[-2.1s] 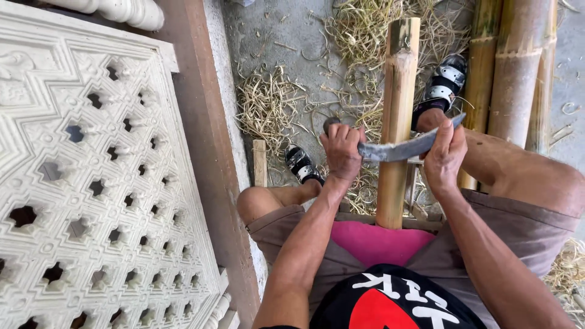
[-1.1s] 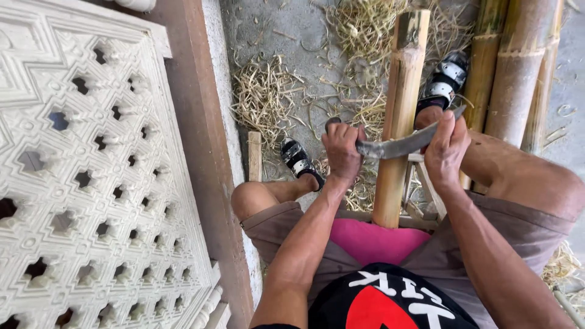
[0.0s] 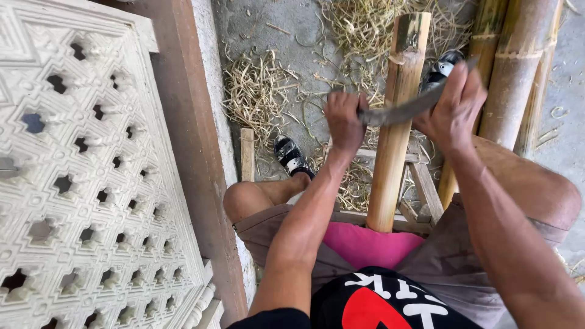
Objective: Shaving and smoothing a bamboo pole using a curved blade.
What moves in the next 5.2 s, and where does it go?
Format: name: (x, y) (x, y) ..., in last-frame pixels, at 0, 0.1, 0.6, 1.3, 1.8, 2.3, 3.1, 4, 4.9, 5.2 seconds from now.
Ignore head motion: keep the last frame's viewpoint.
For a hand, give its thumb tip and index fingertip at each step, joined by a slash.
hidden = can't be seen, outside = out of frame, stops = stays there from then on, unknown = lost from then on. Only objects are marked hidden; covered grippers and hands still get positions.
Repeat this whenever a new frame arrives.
curved metal blade with handle: (402, 112) (408, 82) (407, 98) (411, 29) (390, 173) (413, 50) (371, 119) (407, 97) (400, 130) (411, 64)
left hand: (367, 97)/(362, 106) (369, 71)/(366, 78) (370, 80)/(366, 88) (369, 4)/(371, 5) (362, 145)/(354, 155) (376, 31)/(371, 42) (344, 95)/(334, 113) (382, 72)/(374, 81) (376, 107)/(366, 118) (381, 49)/(375, 60)
right hand: (457, 71)/(450, 84) (465, 42)/(458, 52) (474, 45)/(461, 61) outside/(471, 10) (453, 141)/(437, 152) (494, 6)/(472, 28) (402, 155)/(408, 142) (480, 61)/(460, 77) (469, 97)/(450, 109) (494, 22)/(474, 33)

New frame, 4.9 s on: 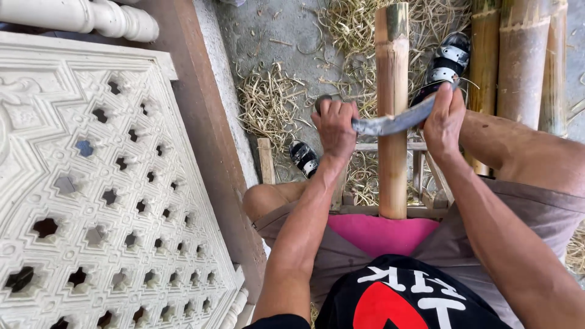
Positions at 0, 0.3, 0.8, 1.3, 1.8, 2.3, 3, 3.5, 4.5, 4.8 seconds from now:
curved metal blade with handle: (388, 125) (388, 61) (388, 174) (389, 70) (390, 176) (390, 112) (390, 169) (395, 67) (396, 22) (392, 90)
left hand: (361, 106)/(354, 117) (357, 51)/(354, 62) (360, 150)/(354, 159) (356, 52)/(351, 64) (364, 151)/(357, 159) (360, 89)/(356, 96) (366, 144)/(359, 152) (362, 48)/(359, 54) (359, 7)/(356, 15) (358, 60)/(354, 72)
right hand: (450, 84)/(436, 98) (460, 10)/(445, 22) (442, 142)/(432, 153) (456, 29)/(445, 36) (448, 142)/(433, 156) (455, 70)/(438, 84) (449, 135)/(435, 148) (469, 18)/(449, 35) outside (457, 30)/(446, 46)

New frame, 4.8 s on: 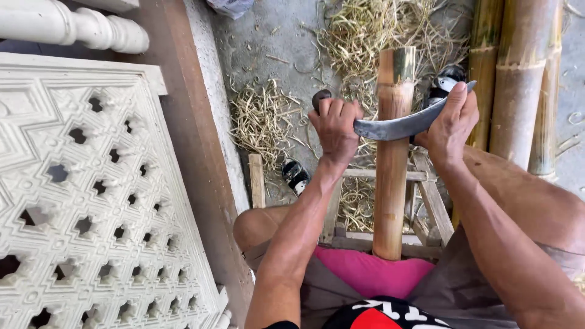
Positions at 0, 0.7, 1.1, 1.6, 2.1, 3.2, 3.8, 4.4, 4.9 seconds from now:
curved metal blade with handle: (396, 128) (400, 57) (402, 76) (400, 88) (406, 59) (290, 185) (286, 193) (359, 216) (350, 217)
short shaved bamboo pole: (392, 154) (392, 154) (392, 154) (392, 154) (392, 154) (429, 200) (410, 186) (413, 206) (419, 223)
left hand: (362, 96)/(358, 108) (362, 36)/(359, 50) (359, 61)/(358, 73) (360, 75)/(356, 89) (364, 52)/(362, 68) (299, 203)/(289, 203) (310, 223)/(300, 221) (376, 231)/(364, 232) (373, 249)/(360, 244)
right hand: (465, 76)/(452, 86) outside/(462, 13) (470, 26)/(462, 27) (463, 24)/(450, 45) outside/(465, 11) (403, 205)/(436, 195) (388, 192)/(419, 180) (395, 189)/(427, 169) (397, 204)/(431, 188)

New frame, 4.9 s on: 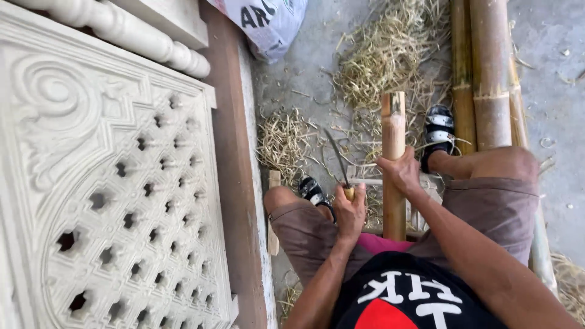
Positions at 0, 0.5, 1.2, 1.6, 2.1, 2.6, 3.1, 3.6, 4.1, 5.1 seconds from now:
curved metal blade with handle: (341, 164) (325, 170) (343, 157) (346, 153) (350, 184) (348, 157) (345, 156) (345, 169) (346, 161) (360, 155)
left hand: (360, 187)/(351, 190) (331, 195)/(335, 201) (344, 171)/(349, 184) (348, 168)/(353, 180) (349, 192)/(355, 206) (352, 172)/(357, 185) (345, 167)/(352, 181) (344, 179)/(348, 193) (344, 170)/(346, 184) (359, 171)/(358, 180)
right hand: (377, 161)/(403, 151) (424, 160)/(429, 155) (335, 126)/(353, 138) (338, 122)/(355, 134) (347, 150)/(364, 165) (342, 129)/(358, 140) (336, 125)/(353, 134) (344, 137)/(359, 151) (342, 124)/(359, 140) (366, 119)/(381, 124)

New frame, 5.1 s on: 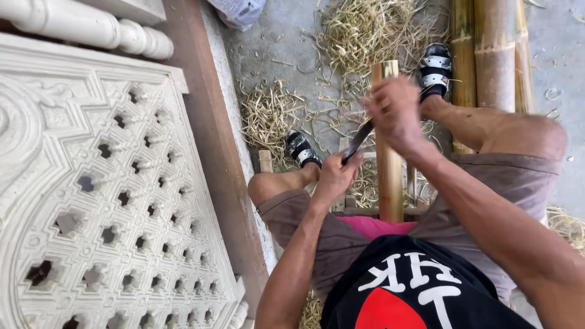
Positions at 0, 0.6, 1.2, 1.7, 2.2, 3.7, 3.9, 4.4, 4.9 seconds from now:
curved metal blade with handle: (360, 137) (379, 112) (378, 78) (377, 95) (375, 82) (374, 94) (371, 72) (372, 78) (372, 82)
left hand: (360, 154)/(358, 164) (367, 122)/(354, 115) (335, 81)/(339, 80) (335, 92)/(338, 88) (336, 80)/(337, 79) (341, 89)/(338, 87) (336, 80)/(335, 79) (336, 89)/(336, 86) (338, 85)/(337, 86)
right hand: (367, 96)/(384, 101) (413, 63)/(411, 80) (428, 29)/(421, 46) (421, 33)/(415, 53) (417, 18)/(410, 37) (418, 34)/(409, 51) (416, 23)/(409, 42) (416, 29)/(407, 47) (411, 26)/(406, 45)

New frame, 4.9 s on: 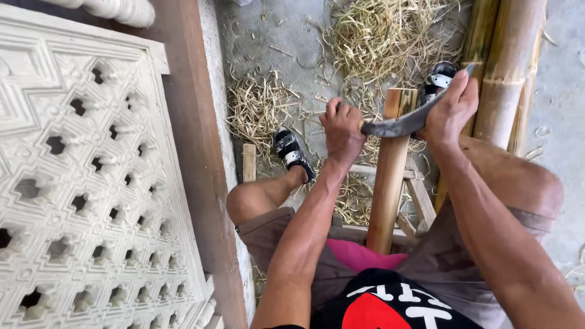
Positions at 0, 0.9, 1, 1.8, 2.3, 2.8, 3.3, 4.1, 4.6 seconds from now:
curved metal blade with handle: (400, 125) (406, 88) (410, 92) (404, 129) (406, 127) (407, 143) (409, 126) (410, 122) (407, 132)
left hand: (361, 118)/(359, 120) (369, 94)/(365, 90) (369, 95)/(366, 89) (372, 105)/(370, 104) (373, 104)/(371, 105) (376, 121)/(375, 120) (374, 114)/(376, 115) (375, 109)/(376, 113) (372, 116)/(375, 116)
right hand: (463, 76)/(449, 93) (472, 38)/(459, 55) (473, 38)/(462, 61) (472, 91)/(455, 95) (474, 89)/(456, 97) (466, 106)/(451, 109) (467, 97)/(453, 104) (470, 96)/(455, 104) (463, 104)/(448, 108)

